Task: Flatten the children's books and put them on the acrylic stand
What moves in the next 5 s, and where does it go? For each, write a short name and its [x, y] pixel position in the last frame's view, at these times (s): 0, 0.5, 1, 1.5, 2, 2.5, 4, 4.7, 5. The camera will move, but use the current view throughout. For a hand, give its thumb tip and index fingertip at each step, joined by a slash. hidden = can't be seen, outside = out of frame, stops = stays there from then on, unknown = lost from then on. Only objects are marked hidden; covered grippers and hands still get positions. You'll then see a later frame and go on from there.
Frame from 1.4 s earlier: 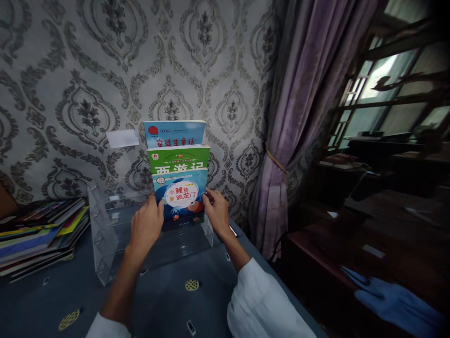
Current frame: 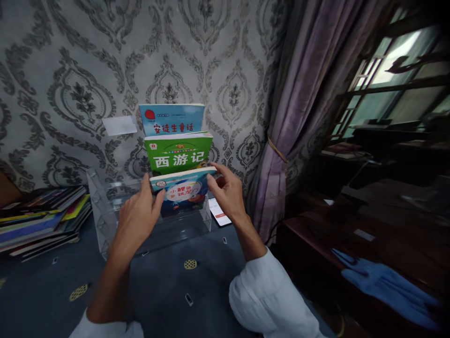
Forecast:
blue children's book with carp cover: [184, 192] [182, 192] [178, 189] [177, 187] [177, 187] [177, 149] [179, 153] [179, 144] [180, 152]
left hand: [162, 190]/[149, 174] [163, 196]/[155, 188] [162, 193]/[155, 171] [166, 190]/[164, 179] [163, 196]/[156, 184] [151, 165]/[152, 162] [155, 163]/[153, 169] [151, 154]/[151, 164] [152, 161]/[152, 169]
right hand: [208, 175]/[207, 164] [204, 178]/[203, 179] [199, 177]/[200, 179] [195, 176]/[202, 175] [189, 191]/[199, 193] [196, 158]/[202, 158] [201, 159]/[202, 161] [205, 150]/[204, 154] [203, 156]/[204, 159]

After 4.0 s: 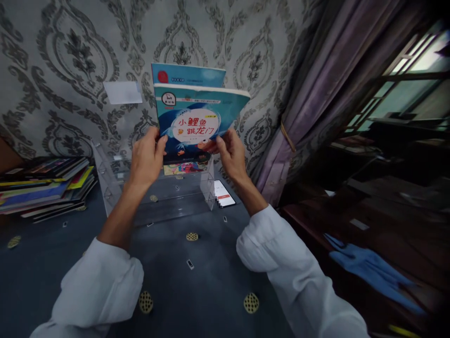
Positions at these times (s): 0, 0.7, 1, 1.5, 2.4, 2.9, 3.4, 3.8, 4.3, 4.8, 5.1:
blue children's book with carp cover: [195, 126] [198, 115] [198, 124] [193, 126] [190, 140] stops
left hand: [166, 136]/[163, 143] [164, 125]/[162, 137] [164, 134]/[163, 143] [164, 136]/[163, 145] [164, 142]/[161, 142] [163, 142]/[161, 142] [163, 149]/[160, 148] [160, 178]/[163, 165] [66, 177]/[61, 169] [67, 180]/[59, 179] [58, 183]/[52, 180]
right hand: [217, 136]/[216, 138] [223, 126]/[220, 131] [220, 132]/[218, 136] [215, 135]/[215, 139] [211, 145]/[211, 135] [208, 148]/[210, 138] [208, 155]/[210, 141] [201, 175]/[200, 159] [180, 243]/[167, 234] [177, 248]/[167, 241] [177, 248]/[167, 241]

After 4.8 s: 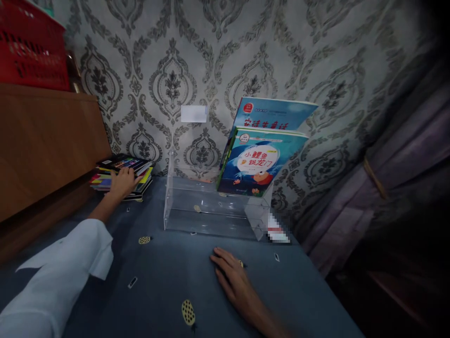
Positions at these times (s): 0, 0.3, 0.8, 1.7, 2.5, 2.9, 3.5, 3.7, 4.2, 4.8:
black book with colorful picture panels: [127, 164] [127, 164] [124, 169] [116, 177] [116, 223] [114, 230] [110, 247] [117, 262] [160, 281] [211, 280]
left hand: [139, 175]/[133, 173] [133, 176]/[129, 172] [120, 182]/[125, 172] [115, 202]/[127, 186] [100, 247]/[125, 229] [120, 217]/[121, 206] [124, 229]/[125, 217] [130, 239]/[133, 225] [162, 252]/[168, 238] [199, 248]/[203, 236]
right hand: [220, 270]/[210, 257] [219, 270]/[210, 257] [218, 270]/[209, 257] [216, 269]/[207, 258] [214, 269]/[205, 258] [214, 270]/[205, 258] [213, 269]/[205, 258] [213, 269]/[205, 258] [228, 268]/[224, 251] [241, 270]/[233, 253]

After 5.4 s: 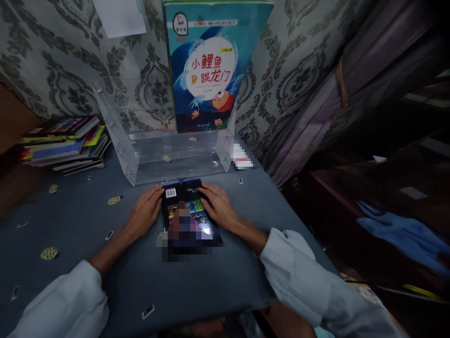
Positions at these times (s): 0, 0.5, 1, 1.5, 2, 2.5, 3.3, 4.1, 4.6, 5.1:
black book with colorful picture panels: [188, 215] [189, 214] [188, 215] [188, 216] [188, 220] [188, 217] [188, 216] [189, 211] [189, 208] [188, 206]
left hand: [161, 199]/[166, 190] [172, 196]/[178, 188] [190, 191]/[196, 183] [195, 189]/[204, 184] [196, 190]/[205, 186] [198, 196]/[207, 192] [199, 208]/[211, 205] [217, 254]/[218, 223] [212, 240]/[214, 217] [212, 239]/[214, 216]
right hand: [202, 199]/[195, 190] [202, 199]/[196, 190] [203, 199]/[197, 186] [208, 194]/[206, 173] [210, 193]/[208, 172] [212, 191]/[209, 171] [211, 192]/[204, 175] [211, 192]/[202, 177] [212, 192]/[202, 178] [209, 194]/[199, 183]

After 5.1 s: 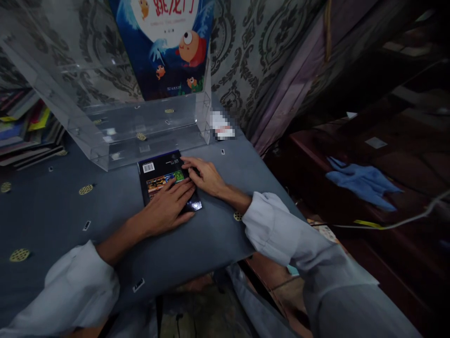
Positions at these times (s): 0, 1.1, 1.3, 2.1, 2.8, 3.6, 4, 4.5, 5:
left hand: [196, 212]/[197, 190] [185, 224]/[198, 210] [173, 231]/[186, 217] [142, 226]/[154, 209] [140, 169]/[147, 165] [141, 170]/[148, 165] [142, 171]/[147, 165] [146, 179]/[152, 175] [157, 184]/[160, 170]
right hand: [190, 169]/[178, 159] [189, 170]/[178, 162] [188, 170]/[178, 163] [189, 171]/[178, 164] [189, 170]/[178, 164] [166, 175]/[164, 161] [176, 169]/[172, 156] [176, 169]/[172, 157] [180, 167]/[172, 153]

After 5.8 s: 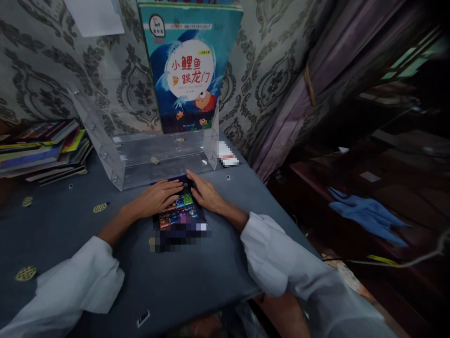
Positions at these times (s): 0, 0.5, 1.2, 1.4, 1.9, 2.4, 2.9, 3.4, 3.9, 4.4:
left hand: [177, 198]/[184, 190] [176, 206]/[181, 199] [149, 188]/[157, 179] [150, 189]/[158, 181] [158, 195]/[165, 186] [158, 209]/[165, 190] [155, 227]/[165, 204] [188, 217]/[196, 197] [160, 233]/[172, 210] [159, 230]/[165, 204]
right hand: [192, 188]/[185, 170] [196, 186]/[186, 171] [146, 224]/[147, 201] [153, 220]/[158, 192] [172, 200]/[179, 182] [187, 197]/[182, 184] [188, 197]/[182, 184] [190, 189]/[183, 180] [189, 190]/[182, 182] [177, 208]/[175, 192]

